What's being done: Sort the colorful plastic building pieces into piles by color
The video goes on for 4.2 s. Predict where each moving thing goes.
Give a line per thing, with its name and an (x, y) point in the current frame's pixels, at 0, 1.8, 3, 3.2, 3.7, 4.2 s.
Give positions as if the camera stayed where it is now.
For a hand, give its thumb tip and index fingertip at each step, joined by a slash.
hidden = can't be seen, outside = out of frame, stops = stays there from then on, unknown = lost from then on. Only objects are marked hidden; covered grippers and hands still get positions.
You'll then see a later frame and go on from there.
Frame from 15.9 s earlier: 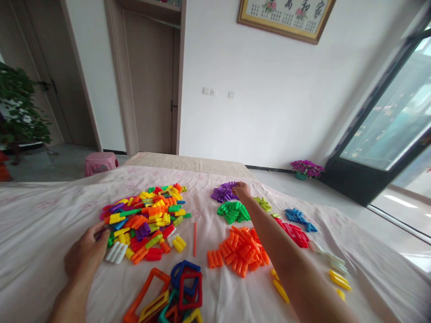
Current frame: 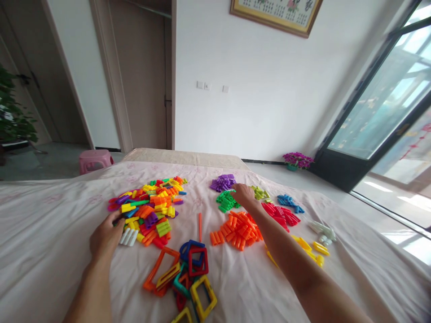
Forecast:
lime green building block: (163, 229) (256, 192) hidden hidden hidden hidden
red building block: (160, 242) (160, 242) (160, 236) (163, 231) (168, 223) (168, 223)
left hand: (123, 217)/(122, 212) (122, 213)/(117, 209) (162, 246)/(163, 222) (171, 233)/(168, 212) (164, 213)/(166, 207) (173, 206)/(170, 204)
right hand: (233, 193)/(232, 191) (260, 194)/(258, 191) (219, 247)/(211, 248) (219, 247)/(210, 248) (218, 247)/(210, 248) (221, 249)/(212, 249)

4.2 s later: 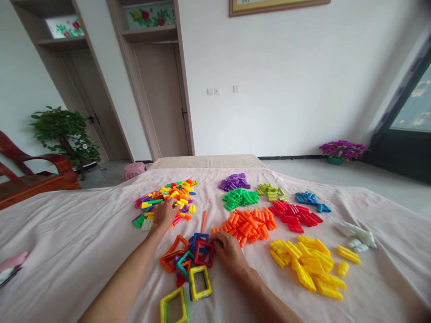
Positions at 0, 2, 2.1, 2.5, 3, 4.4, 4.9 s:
left hand: (180, 205)/(178, 203) (131, 210)/(130, 208) (135, 209)/(134, 208) (143, 206)/(141, 204) (143, 205)/(140, 203) unknown

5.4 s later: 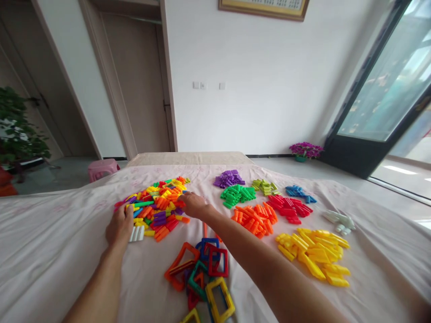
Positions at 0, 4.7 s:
right hand: (184, 209)/(178, 202) (203, 210)/(195, 207)

